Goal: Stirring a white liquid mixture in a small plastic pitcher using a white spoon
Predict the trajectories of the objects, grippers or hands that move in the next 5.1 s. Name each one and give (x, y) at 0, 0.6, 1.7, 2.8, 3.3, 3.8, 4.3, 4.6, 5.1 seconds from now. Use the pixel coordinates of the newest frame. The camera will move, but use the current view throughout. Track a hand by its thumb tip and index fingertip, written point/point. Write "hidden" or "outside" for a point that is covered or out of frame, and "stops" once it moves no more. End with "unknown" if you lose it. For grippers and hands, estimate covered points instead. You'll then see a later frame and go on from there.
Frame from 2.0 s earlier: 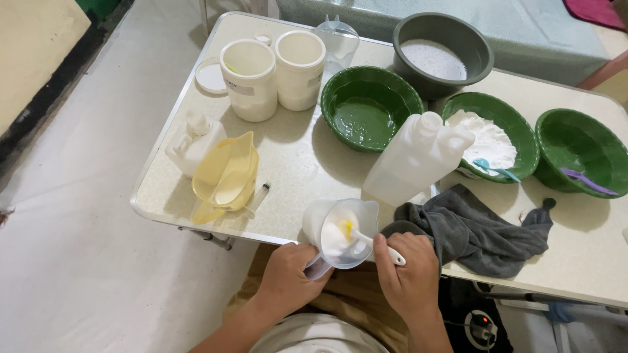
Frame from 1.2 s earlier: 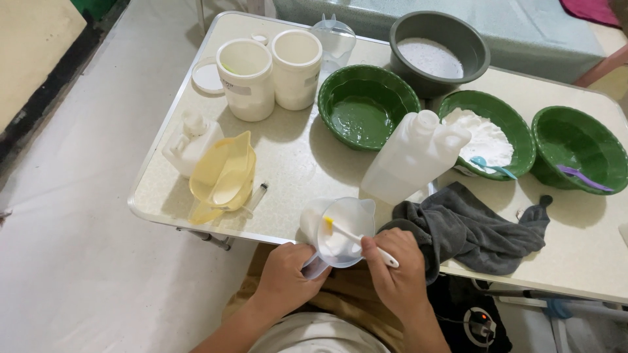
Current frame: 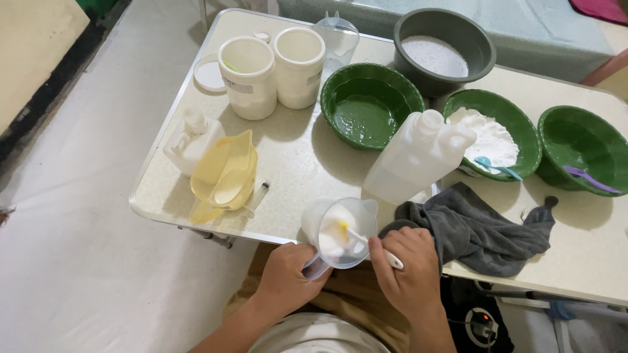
right hand: (370, 240)/(379, 263) (374, 244)/(377, 273) (365, 242)/(363, 268) (380, 239)/(382, 269) (378, 236)/(378, 265) (380, 236)/(382, 266) (379, 236)/(382, 264) (373, 242)/(376, 270) (378, 240)/(381, 271)

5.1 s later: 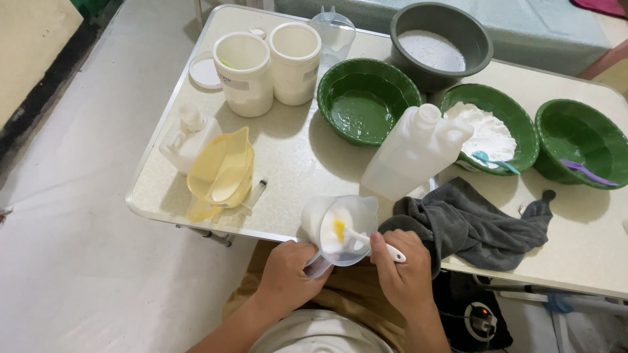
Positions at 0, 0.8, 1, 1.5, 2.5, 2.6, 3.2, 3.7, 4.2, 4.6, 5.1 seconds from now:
white spatula spoon with yellow tip: (369, 241) (369, 245) (367, 246) (369, 238) (372, 234) (366, 244) (356, 248) (372, 233) (371, 231) (358, 250) (361, 236)
right hand: (376, 235)/(379, 267) (377, 237)/(377, 266) (376, 237)/(377, 271) (379, 232)/(376, 261) (381, 230)/(380, 259) (375, 235)/(375, 269) (358, 244)/(369, 268) (380, 226)/(384, 256) (380, 226)/(379, 253) (364, 241)/(372, 271) (361, 234)/(365, 252)

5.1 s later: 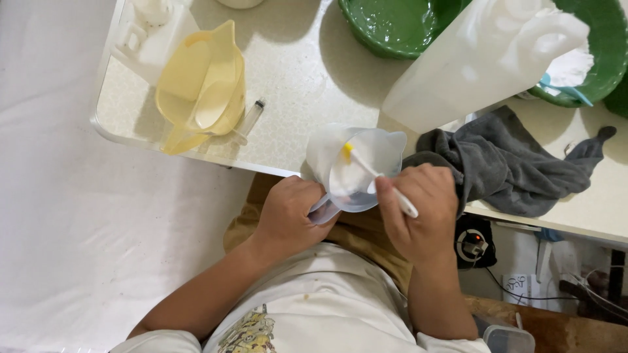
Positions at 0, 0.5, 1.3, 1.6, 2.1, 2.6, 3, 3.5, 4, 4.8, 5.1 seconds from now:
white spatula spoon with yellow tip: (380, 179) (375, 193) (385, 175) (388, 177) (378, 198) (385, 192) (390, 181) (382, 195) (378, 196) (386, 193) (382, 198)
right hand: (381, 178)/(383, 199) (381, 187)/(393, 216) (391, 171)/(395, 202) (394, 170)/(401, 202) (384, 189)/(389, 222) (391, 183)/(394, 220) (405, 175)/(396, 212) (391, 185)/(391, 221) (386, 188)/(389, 223) (395, 181)/(395, 221) (388, 186)/(391, 224)

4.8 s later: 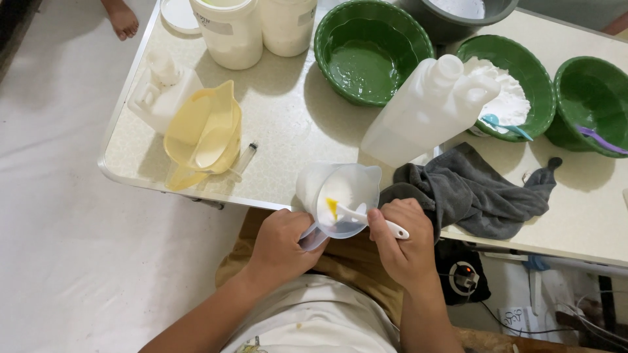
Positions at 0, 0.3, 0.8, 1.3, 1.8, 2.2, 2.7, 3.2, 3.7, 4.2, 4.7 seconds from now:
white spatula spoon with yellow tip: (366, 219) (363, 223) (367, 214) (360, 202) (351, 223) (360, 222) (354, 200) (340, 207) (346, 192) (351, 204) (358, 195)
small clear plastic pitcher of white mixture: (339, 199) (339, 200) (339, 201) (331, 200) (327, 205) (335, 211) (322, 201) (317, 194) (317, 192) (322, 192) (326, 190)
left hand: (326, 230)/(305, 247) (326, 230)/(304, 247) (327, 231)/(304, 247) (323, 230)/(291, 243) (320, 234)/(286, 248) (327, 238)/(292, 252) (313, 230)/(280, 245) (313, 223)/(279, 239) (311, 222)/(280, 238) (315, 221)/(289, 236) (317, 220)/(293, 236)
right hand: (373, 208)/(376, 244) (367, 212)/(373, 247) (376, 207)/(377, 243) (368, 199)/(377, 231) (357, 215)/(365, 244) (365, 217)/(376, 244) (361, 196)/(368, 223) (345, 200)/(353, 226) (354, 188)/(354, 208) (361, 193)/(359, 222) (366, 192)/(364, 214)

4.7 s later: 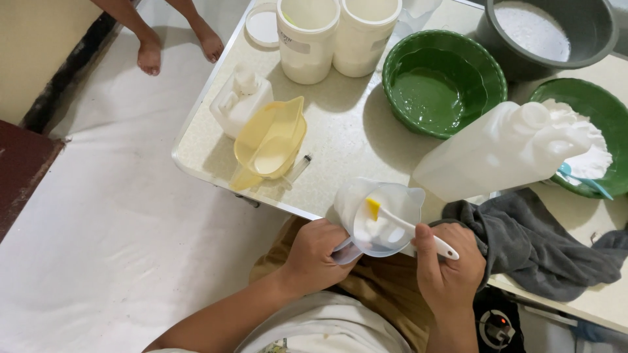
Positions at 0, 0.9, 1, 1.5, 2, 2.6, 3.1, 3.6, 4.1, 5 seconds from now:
white spatula spoon with yellow tip: (411, 228) (411, 240) (418, 229) (418, 227) (422, 232) (426, 233) (424, 239) (423, 236) (424, 235) (424, 228)
small clear plastic pitcher of white mixture: (378, 217) (383, 223) (383, 223) (385, 223) (386, 224) (388, 225) (388, 227) (387, 227) (384, 225) (385, 218)
right hand: (421, 227)/(415, 248) (425, 238)/(416, 259) (427, 229)/(427, 256) (426, 224)/(427, 249) (434, 230)/(432, 258) (438, 231)/(436, 259) (434, 239)/(433, 265) (430, 237)/(431, 262) (434, 237)/(429, 260) (432, 229)/(429, 250)

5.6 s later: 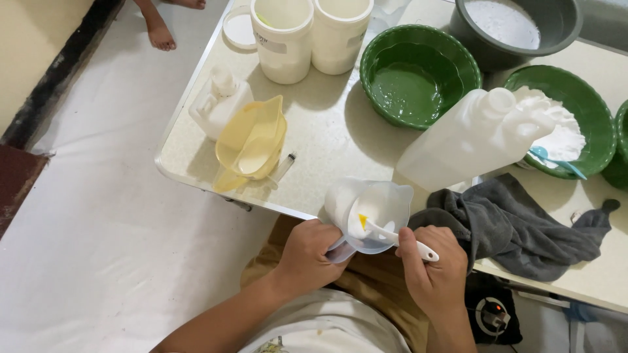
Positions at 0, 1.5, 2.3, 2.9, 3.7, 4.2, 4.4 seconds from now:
white spatula spoon with yellow tip: (396, 238) (402, 220) (402, 231) (405, 224) (411, 236) (409, 234) (406, 244)
left hand: (351, 242)/(326, 253) (349, 243)/(325, 255) (353, 244)/(325, 257) (352, 243)/(325, 255) (354, 246)/(327, 266) stops
right hand: (407, 231)/(402, 261) (408, 222)/(407, 242) (413, 225)/(406, 256) (416, 224)/(410, 250) (420, 227)/(416, 261) (421, 228)/(413, 257) (417, 231)/(411, 267)

